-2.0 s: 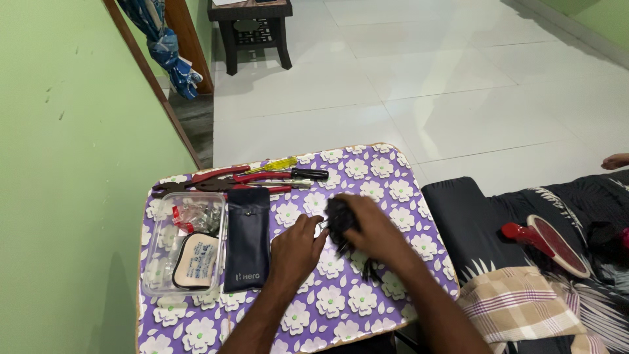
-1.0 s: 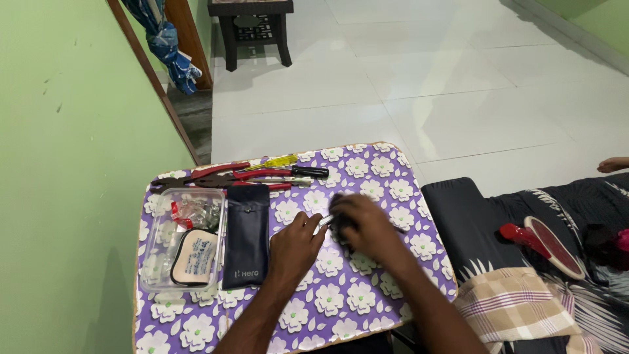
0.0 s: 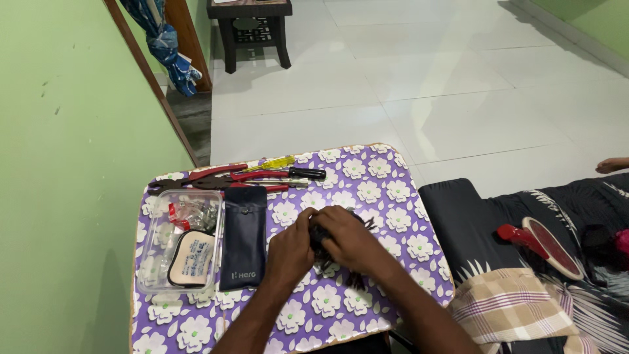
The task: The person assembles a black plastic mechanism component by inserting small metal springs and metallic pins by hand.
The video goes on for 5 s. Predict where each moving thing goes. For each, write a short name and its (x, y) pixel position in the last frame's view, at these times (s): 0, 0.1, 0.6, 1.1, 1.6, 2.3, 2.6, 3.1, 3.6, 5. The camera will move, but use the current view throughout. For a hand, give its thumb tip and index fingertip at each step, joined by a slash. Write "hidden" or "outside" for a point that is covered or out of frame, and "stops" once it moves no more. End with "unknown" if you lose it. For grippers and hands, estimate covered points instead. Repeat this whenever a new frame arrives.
black frayed rag: (329, 239) (338, 231) (356, 216) (348, 226) (330, 242) (349, 216) (359, 212) (354, 222) (338, 241) (359, 216)
silver wrench: (317, 228) (317, 228) (331, 217) (327, 216) (327, 217) (328, 218) (332, 216) (330, 217) hidden (334, 218)
left hand: (310, 239)/(311, 208) (320, 234)/(311, 212) (322, 230)/(316, 218) (322, 235)/(320, 212) (322, 230)/(319, 223) (325, 237)/(320, 215) (323, 236)/(318, 211) (323, 234)/(322, 217) stops
right hand: (325, 241)/(316, 223) (338, 225)/(328, 212) (356, 214)/(352, 198) (349, 224)/(344, 209) (335, 241)/(326, 223) (355, 215)/(338, 201) (363, 210)/(353, 196) (354, 219)/(346, 208) (338, 236)/(331, 229) (360, 214)/(352, 199)

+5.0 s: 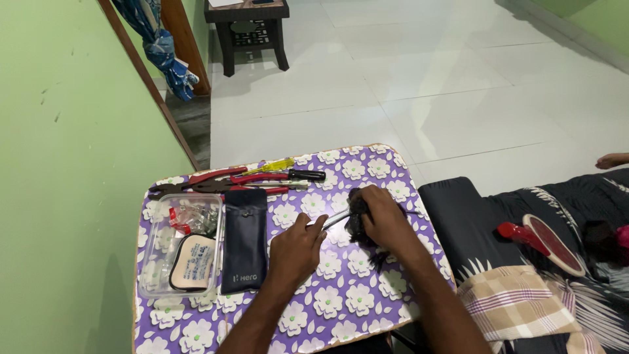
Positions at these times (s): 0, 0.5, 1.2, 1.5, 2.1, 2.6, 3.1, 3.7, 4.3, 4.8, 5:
black frayed rag: (361, 216) (348, 223) (360, 222) (356, 226) (349, 227) (338, 239) (359, 223) (340, 233) stops
silver wrench: (336, 218) (328, 221) (335, 219) (331, 222) (328, 222) (331, 222) (333, 222) (319, 226) stops
left hand: (326, 235)/(326, 218) (327, 233)/(321, 221) (327, 232)/(318, 224) (328, 232)/(318, 224) (325, 230)/(317, 224) (324, 235)/(319, 220) (323, 233)/(317, 224) (325, 232)/(314, 212) stops
right hand: (363, 214)/(354, 199) (350, 225)/(341, 195) (364, 215)/(354, 197) (362, 222)/(342, 207) (351, 222)/(337, 207) (348, 237)/(327, 220) (362, 216)/(349, 205) (336, 233)/(328, 217) (335, 239)/(320, 210) (338, 229)/(329, 214) (341, 238)/(328, 209)

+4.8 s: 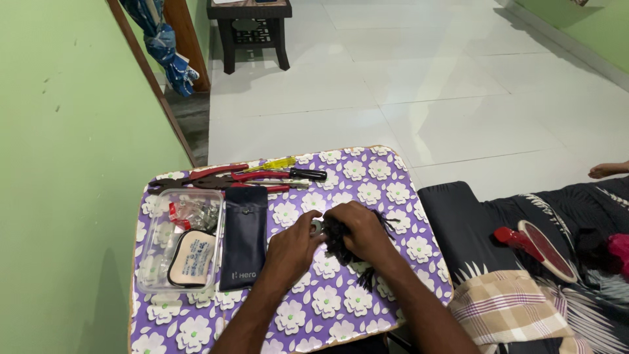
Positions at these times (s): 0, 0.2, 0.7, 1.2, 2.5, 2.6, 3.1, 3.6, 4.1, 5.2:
black frayed rag: (340, 236) (337, 233) (336, 234) (342, 231) (363, 230) (365, 230) (356, 213) (336, 224) (344, 231) (333, 230)
silver wrench: (317, 226) (315, 224) (316, 222) (319, 224) (334, 217) (334, 218) (325, 216) (315, 224) (319, 223) hidden
left hand: (324, 238)/(317, 215) (319, 235)/(315, 213) (317, 227)/(316, 218) (316, 225)/(315, 220) (324, 231)/(317, 212) (326, 229)/(318, 211) (325, 230)/(317, 213) (321, 231)/(318, 215) stops
right hand: (336, 230)/(328, 214) (338, 238)/(327, 209) (331, 231)/(328, 211) (348, 227)/(334, 211) (366, 215)/(360, 200) (367, 214)/(364, 197) (341, 228)/(347, 194) (353, 231)/(331, 207) (352, 228)/(332, 210) (343, 230)/(323, 217)

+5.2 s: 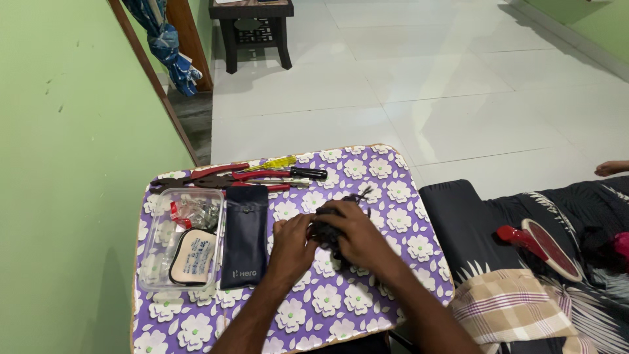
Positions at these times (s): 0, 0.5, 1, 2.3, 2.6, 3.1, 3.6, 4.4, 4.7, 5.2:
black frayed rag: (333, 229) (356, 223) (356, 211) (338, 232) (330, 232) (348, 230) (353, 226) (339, 217) (338, 219) (355, 218)
silver wrench: hidden (327, 221) (326, 219) (312, 224) (315, 223) (320, 222) (325, 220) (315, 221) (311, 223) (326, 219)
left hand: (323, 235)/(319, 216) (326, 235)/(318, 221) (325, 232)/(317, 219) (318, 232)/(316, 217) (318, 233)/(315, 215) (325, 233)/(317, 221) (323, 230)/(318, 216) (319, 230)/(316, 210) (319, 231)/(312, 205) (324, 231)/(316, 215)
right hand: (343, 229)/(324, 216) (359, 219)/(336, 205) (355, 224)/(338, 202) (349, 231)/(325, 211) (345, 237)/(326, 217) (352, 229)/(341, 206) (355, 226)/(350, 204) (348, 230)/(330, 207) (343, 233)/(333, 203) (361, 222)/(345, 196)

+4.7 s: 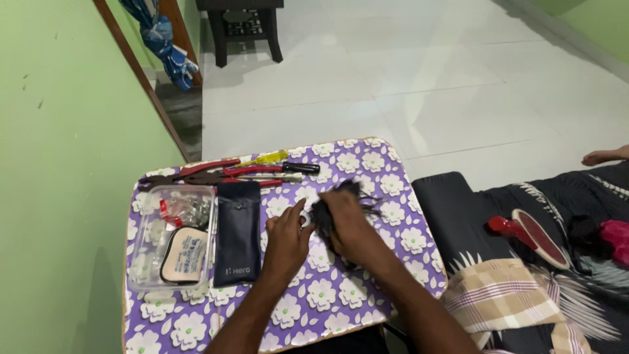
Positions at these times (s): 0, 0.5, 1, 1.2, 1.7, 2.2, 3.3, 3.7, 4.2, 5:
black frayed rag: (332, 214) (349, 212) (340, 204) (338, 203) (329, 217) (340, 213) (333, 214) (332, 215) (350, 205) (359, 203)
silver wrench: (306, 218) (321, 214) (314, 219) (312, 219) (314, 218) (315, 217) (308, 222) (306, 224) (320, 214) (325, 212)
left hand: (313, 226)/(306, 201) (319, 227)/(310, 210) (320, 229)/(313, 214) (320, 228)/(313, 212) (315, 227)/(311, 211) (319, 229)/(311, 213) (313, 230)/(310, 208) (315, 229)/(310, 214) stops
right hand: (338, 228)/(327, 198) (356, 217)/(339, 191) (352, 218)/(341, 193) (342, 219)/(331, 192) (337, 229)/(325, 209) (345, 223)/(333, 209) (319, 234)/(322, 214) (324, 226)/(316, 204) (349, 216)/(335, 189) (352, 207)/(344, 189)

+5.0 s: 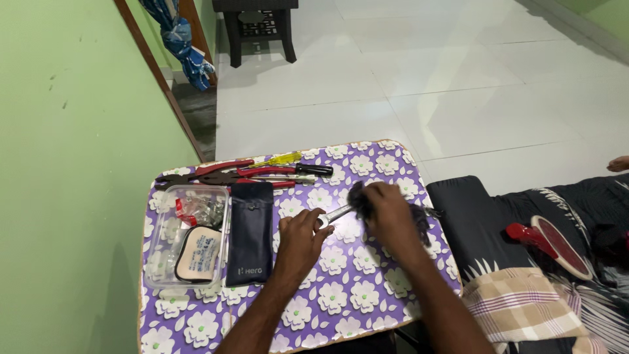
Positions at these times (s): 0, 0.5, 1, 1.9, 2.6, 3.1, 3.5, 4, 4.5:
black frayed rag: (374, 206) (351, 222) (358, 212) (375, 203) (366, 206) (375, 205) (377, 207) (362, 215) (355, 216)
silver wrench: (338, 213) (321, 223) (329, 217) (338, 212) (338, 214) (340, 213) (340, 213) (329, 220) (330, 223)
right hand: (366, 209)/(358, 191) (348, 228)/(337, 208) (355, 220)/(345, 201) (367, 209)/(359, 190) (369, 215)/(354, 199) (370, 214)/(361, 194) (376, 213)/(366, 194) (358, 227)/(344, 201) (348, 226)/(341, 207)

